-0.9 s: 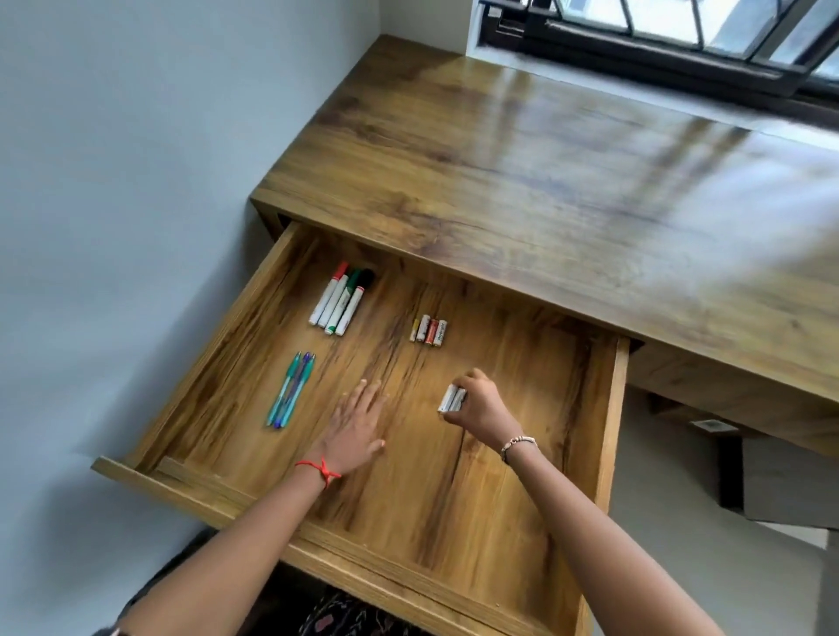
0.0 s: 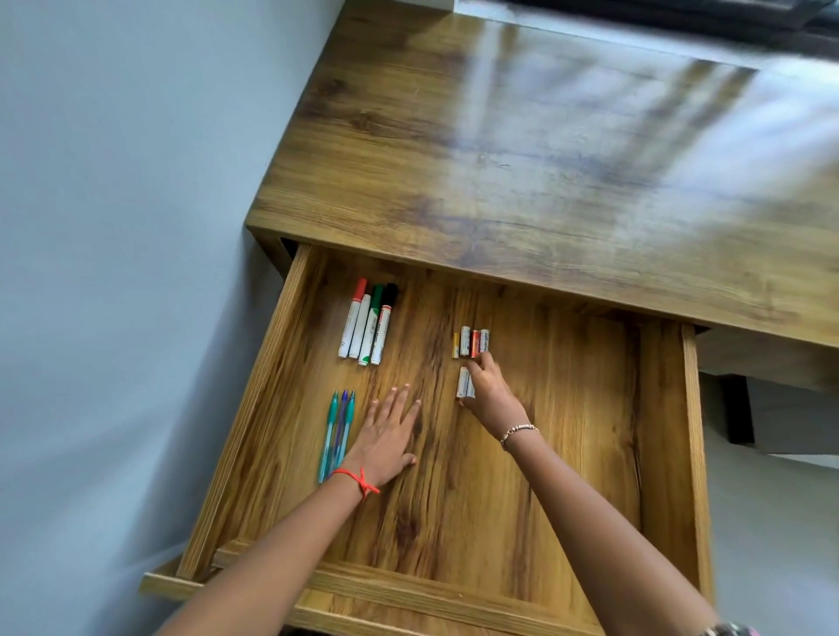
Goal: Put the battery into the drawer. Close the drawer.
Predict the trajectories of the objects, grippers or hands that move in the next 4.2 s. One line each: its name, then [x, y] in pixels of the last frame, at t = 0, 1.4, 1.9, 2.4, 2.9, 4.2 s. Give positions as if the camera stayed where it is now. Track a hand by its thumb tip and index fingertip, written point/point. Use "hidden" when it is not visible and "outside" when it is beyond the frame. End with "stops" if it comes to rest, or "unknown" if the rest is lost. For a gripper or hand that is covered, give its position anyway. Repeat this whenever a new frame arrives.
pair of white batteries: [465, 383] [494, 458] [494, 458] [494, 458] [494, 458] hidden
wooden drawer: [452, 439] [459, 452] [458, 461] [463, 436] [470, 378] [492, 299]
left hand: [417, 450]/[418, 390] [432, 580]/[425, 511] outside/[421, 576] [453, 608]/[442, 530] [468, 479]/[463, 418] [473, 294]/[494, 232]
right hand: [463, 397]/[466, 351] [479, 606]/[488, 573] outside/[483, 614] [478, 615]/[491, 559] [491, 487]/[504, 433] [515, 298]/[528, 240]

